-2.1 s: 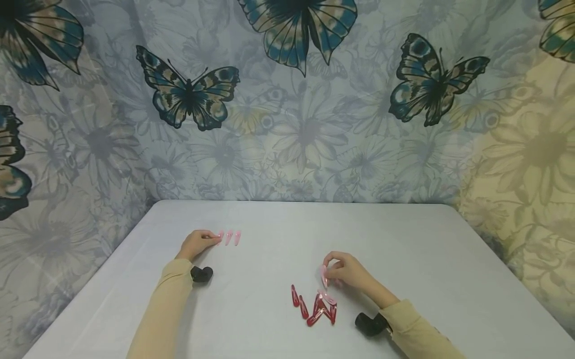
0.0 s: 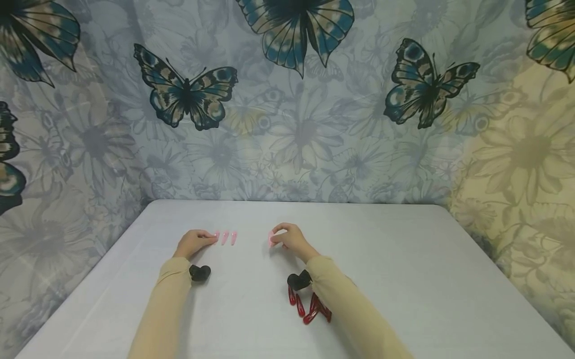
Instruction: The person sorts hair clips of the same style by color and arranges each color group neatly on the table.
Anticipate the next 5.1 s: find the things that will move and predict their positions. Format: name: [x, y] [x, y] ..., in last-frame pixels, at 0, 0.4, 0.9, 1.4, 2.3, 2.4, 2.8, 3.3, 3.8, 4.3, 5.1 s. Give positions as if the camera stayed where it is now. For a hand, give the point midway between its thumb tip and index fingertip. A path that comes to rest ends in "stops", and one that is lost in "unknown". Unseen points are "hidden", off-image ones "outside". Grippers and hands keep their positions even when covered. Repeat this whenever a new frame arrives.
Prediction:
pink snap hair clip: [271, 240] [262, 237] [249, 239] [246, 237] stops
right hand: [278, 237] [270, 233] [257, 235] [255, 234] [251, 234] [251, 234] [251, 234] [252, 233] [253, 234] [265, 228] [291, 228]

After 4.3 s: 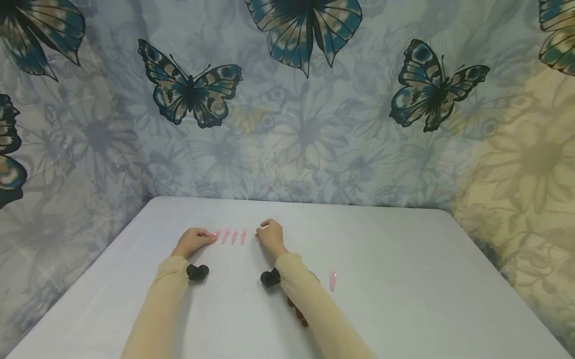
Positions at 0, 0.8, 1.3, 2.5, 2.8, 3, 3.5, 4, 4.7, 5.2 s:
pink snap hair clip: [332, 280] [332, 280] [332, 280] [332, 280] [333, 279] [333, 278] [331, 277] [329, 278] [315, 278] [298, 262]
right hand: [266, 228] [292, 229] [329, 236] [339, 274] [340, 279] [341, 278] [340, 280] [339, 279] [322, 274] [305, 257]

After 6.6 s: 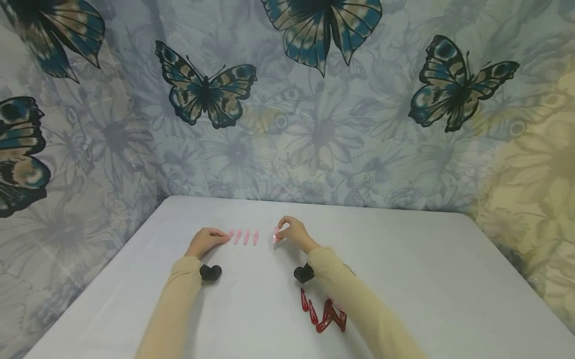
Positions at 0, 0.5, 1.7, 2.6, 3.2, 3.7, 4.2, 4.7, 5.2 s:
right hand: [285, 233] [278, 233] [275, 237] [278, 239] [279, 241] [284, 237] [299, 239] [325, 256] [350, 294]

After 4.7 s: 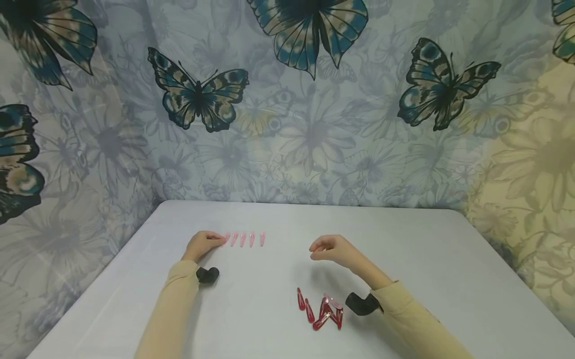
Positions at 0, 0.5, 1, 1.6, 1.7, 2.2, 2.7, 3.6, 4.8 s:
pink snap hair clip: [335, 302] [335, 302] [334, 303] [333, 301] [334, 301] [334, 301] [336, 303] [333, 300] [340, 289]
right hand: [319, 254] [344, 291] [347, 305] [346, 309] [346, 309] [346, 311] [341, 305] [345, 301] [347, 284]

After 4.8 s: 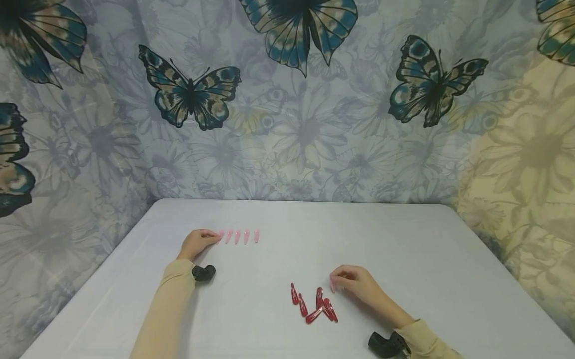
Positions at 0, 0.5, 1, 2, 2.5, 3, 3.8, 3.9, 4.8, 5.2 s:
pink snap hair clip: [332, 284] [331, 269] [318, 254] [285, 232] [271, 234] stops
left hand: [225, 239] [225, 238] [224, 239] [224, 238] [225, 238] [226, 239] [225, 238] [225, 239] [230, 233] [261, 244]
right hand: [339, 279] [337, 264] [325, 248] [292, 228] [278, 229] [274, 230] [275, 229] [275, 228] [305, 249] [310, 273]

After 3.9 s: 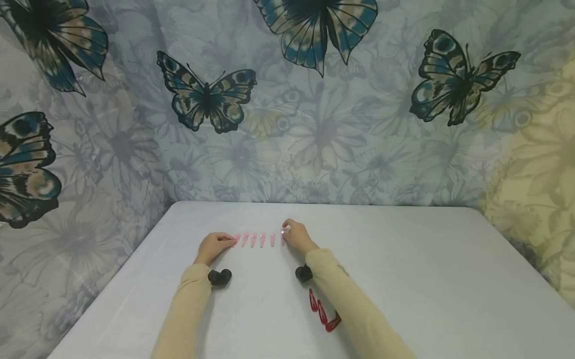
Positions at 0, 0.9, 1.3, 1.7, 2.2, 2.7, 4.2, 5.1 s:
left hand: [241, 242] [245, 236] [278, 248] [307, 282] [319, 297] [320, 303] stops
right hand: [291, 232] [323, 254] [329, 279] [330, 295] [333, 305] [331, 312] [331, 318] [334, 316]

